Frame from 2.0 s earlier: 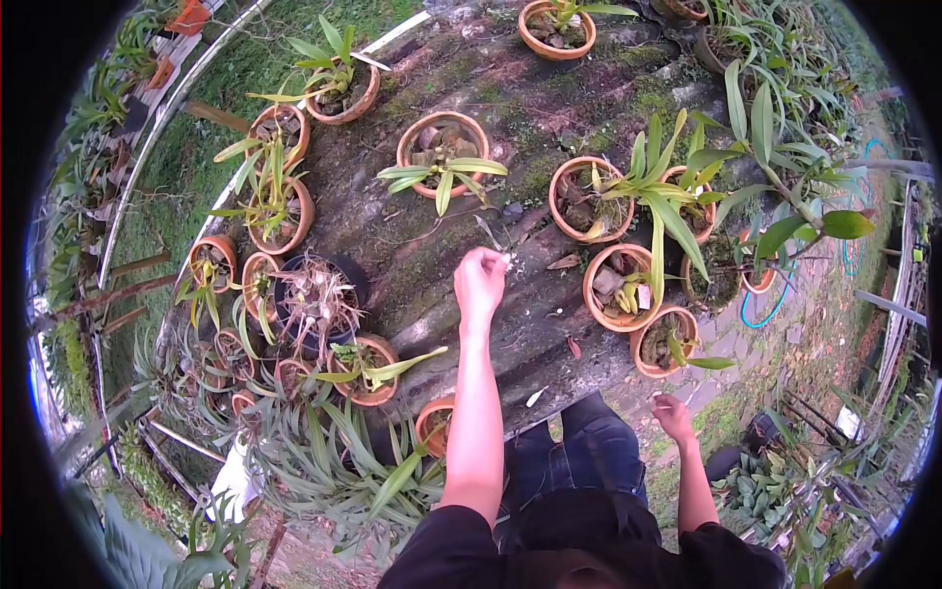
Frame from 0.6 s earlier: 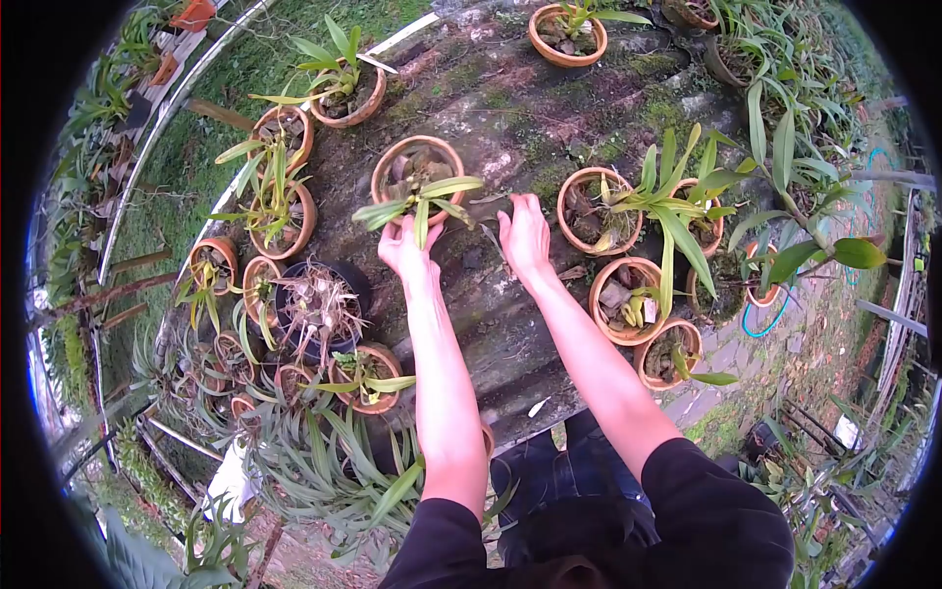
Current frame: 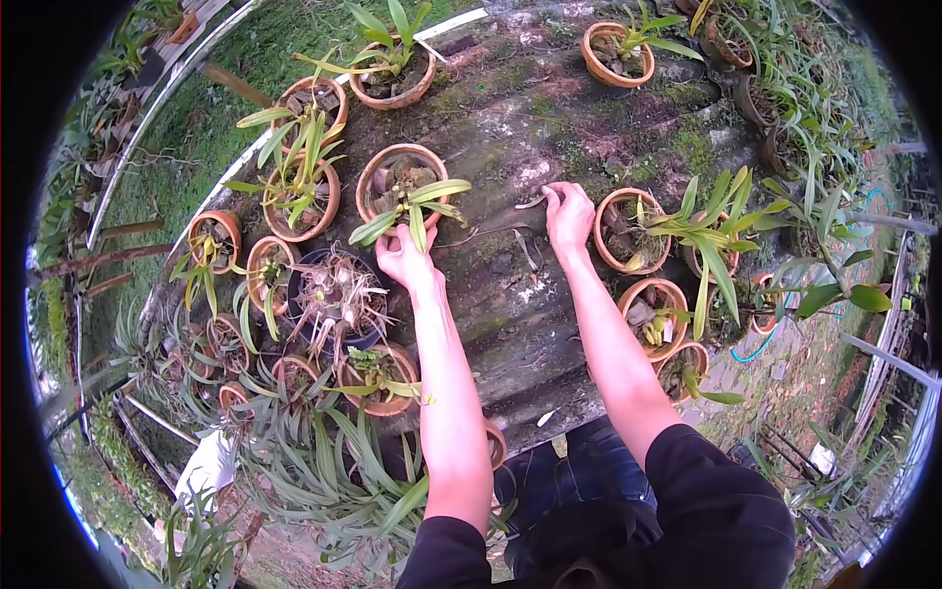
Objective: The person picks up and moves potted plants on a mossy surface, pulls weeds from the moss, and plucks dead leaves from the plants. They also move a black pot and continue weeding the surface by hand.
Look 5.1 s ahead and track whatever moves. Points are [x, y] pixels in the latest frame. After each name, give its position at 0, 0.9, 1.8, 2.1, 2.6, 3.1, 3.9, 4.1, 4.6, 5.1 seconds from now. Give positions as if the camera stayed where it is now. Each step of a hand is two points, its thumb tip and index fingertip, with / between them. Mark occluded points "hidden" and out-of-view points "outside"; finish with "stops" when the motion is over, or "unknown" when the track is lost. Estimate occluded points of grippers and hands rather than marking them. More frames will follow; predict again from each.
terracotta pot with yellow bulbs, stones and tag: [652, 318] [652, 318] [652, 318] [652, 318] [652, 318] [652, 318] [652, 318] [652, 318] [634, 325] [475, 362]
terracotta pot with small green shoot: [683, 371] [683, 371] [683, 371] [683, 371] [683, 371] [683, 371] [683, 371] [683, 371] [678, 373] [608, 380]
small dry twig: [528, 205] [561, 357] hidden hidden hidden hidden hidden hidden hidden hidden
left hand: [401, 223]/[387, 217] [545, 230]/[539, 222] [570, 229]/[556, 226] [573, 230]/[565, 226] [567, 238]/[563, 236] [563, 263]/[554, 262] [597, 382]/[588, 386] [600, 350]/[590, 340] [609, 339]/[604, 313] [486, 384]/[460, 373]
right hand: [548, 191]/[552, 190] [580, 354]/[582, 351] [655, 426]/[660, 423] [655, 427]/[658, 426] [655, 426]/[657, 425] [660, 424]/[661, 423] [661, 414]/[669, 391] [669, 409]/[684, 380] [675, 400]/[690, 372] [626, 402]/[636, 367]

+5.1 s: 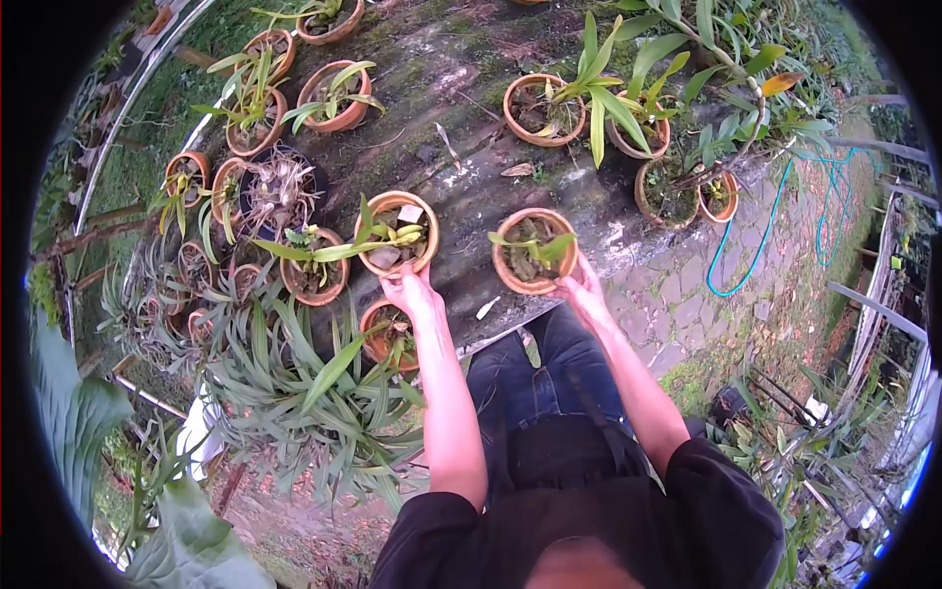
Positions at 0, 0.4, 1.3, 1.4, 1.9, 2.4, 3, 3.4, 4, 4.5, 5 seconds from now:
terracotta pot with small green shoot: [534, 250] [476, 258] [464, 282] stops
reddish-brown dead leaf: [527, 257] [527, 257] [527, 257] [545, 265] [627, 305] hidden hidden hidden hidden hidden hidden
left hand: [410, 261]/[387, 252] [407, 257]/[391, 251] [497, 270]/[480, 263] [528, 205]/[513, 196] [519, 171]/[512, 165] [585, 231]/[578, 226] [627, 249]/[626, 236] [543, 169]/[529, 171] [661, 272]/[655, 265] [581, 217]/[569, 219] [516, 164]/[510, 159]
right hand: [560, 277]/[569, 243] [508, 276]/[510, 236] [543, 262]/[552, 260] [534, 261]/[544, 256] [635, 311]/[635, 313] [658, 338]/[657, 338] [677, 343]/[672, 343] [683, 338]/[679, 336] [704, 287]/[698, 285] [723, 277]/[732, 267] [658, 281]/[654, 274]

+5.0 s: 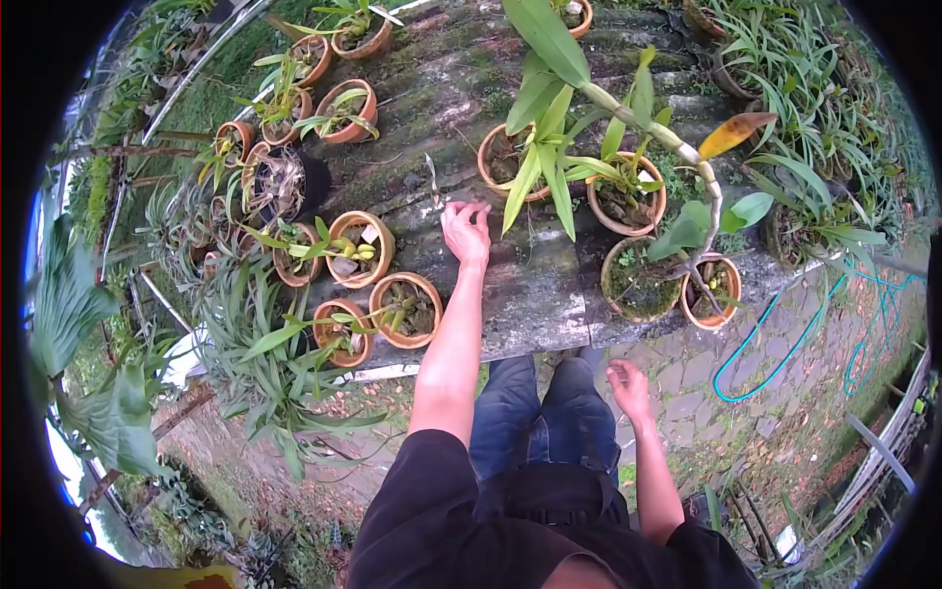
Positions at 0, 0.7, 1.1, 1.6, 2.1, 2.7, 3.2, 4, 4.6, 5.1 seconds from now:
left hand: [485, 210]/[480, 204] [484, 206]/[478, 204] [493, 206]/[490, 203] [478, 195]/[475, 197] [475, 192]/[473, 190] [524, 257]/[514, 257] [605, 355]/[600, 345] [627, 384]/[620, 380] [615, 323]/[606, 317] [625, 346]/[621, 343]
right hand: [610, 371]/[611, 361] [599, 364]/[600, 357] [599, 364]/[603, 357] [605, 364]/[607, 357] [611, 366]/[613, 359] [640, 386]/[642, 379] [655, 396]/[657, 390] [661, 370]/[668, 360] [685, 354]/[689, 353] [649, 341]/[653, 342]

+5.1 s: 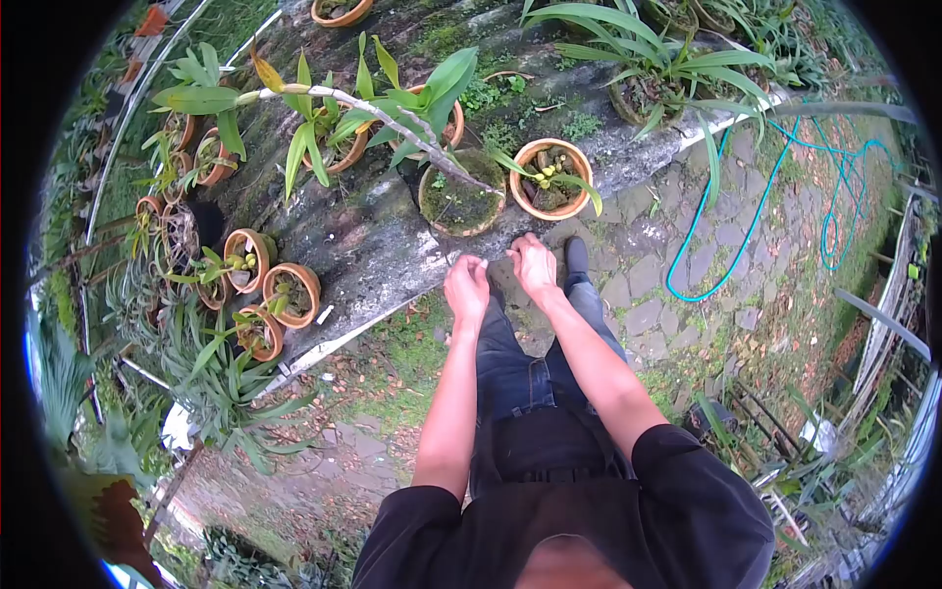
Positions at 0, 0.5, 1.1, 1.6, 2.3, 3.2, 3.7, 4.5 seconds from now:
left hand: [485, 265]/[480, 263] [511, 244]/[504, 248] [511, 276]/[509, 284] [514, 256]/[505, 257] [494, 307]/[489, 313] [478, 272]/[470, 274] [479, 235]/[466, 242] [442, 218]/[445, 218]
right hand: [511, 252]/[517, 252] [612, 245]/[611, 237] [521, 248]/[527, 242] [571, 263]/[572, 257] [658, 222]/[659, 227] [653, 227]/[656, 234] [604, 192]/[602, 190] [568, 169]/[561, 157]

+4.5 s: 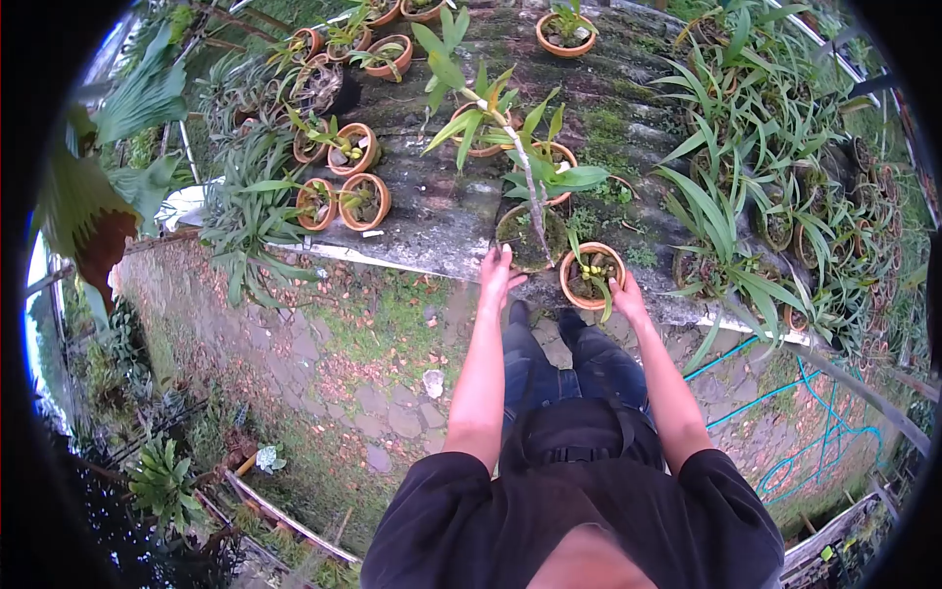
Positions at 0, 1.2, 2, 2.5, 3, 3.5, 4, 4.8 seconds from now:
mossy pot with tall cane orchid: [530, 237] [413, 209] stops
small terracotta pot with yellow-green bulbs: [592, 275] [468, 243] [459, 249] stops
left hand: [508, 245]/[508, 245] [398, 226]/[399, 220] [398, 226]/[399, 223] [419, 286]/[424, 287] [535, 279]/[537, 282] [602, 272]/[598, 272] [617, 282]/[615, 275] [615, 304]/[607, 303]
right hand: [610, 279]/[613, 267] [489, 258]/[498, 235] [521, 259]/[529, 254] [583, 258]/[587, 255] [622, 287]/[624, 285] [640, 291]/[652, 291] [644, 322]/[650, 321] [634, 256]/[656, 256]

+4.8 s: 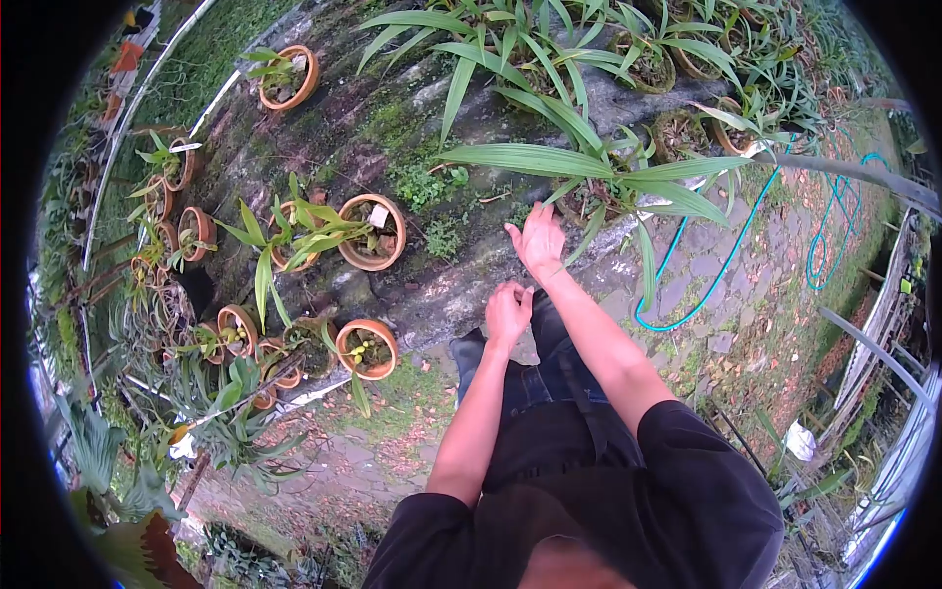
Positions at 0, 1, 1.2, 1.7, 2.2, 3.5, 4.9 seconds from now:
small green weed clump: hidden [586, 278] [605, 293] [611, 305] hidden hidden hidden
left hand: [529, 290]/[522, 293] [508, 232]/[495, 234] [512, 221]/[505, 229] [500, 259]/[489, 266] [430, 286]/[424, 293] [459, 269]/[439, 270] [467, 253]/[462, 257]
right hand: [514, 227]/[537, 208] [576, 281]/[585, 274] [601, 298]/[610, 291] [599, 307]/[606, 294] [479, 265]/[479, 251] [590, 302]/[596, 286] [498, 248]/[501, 247]

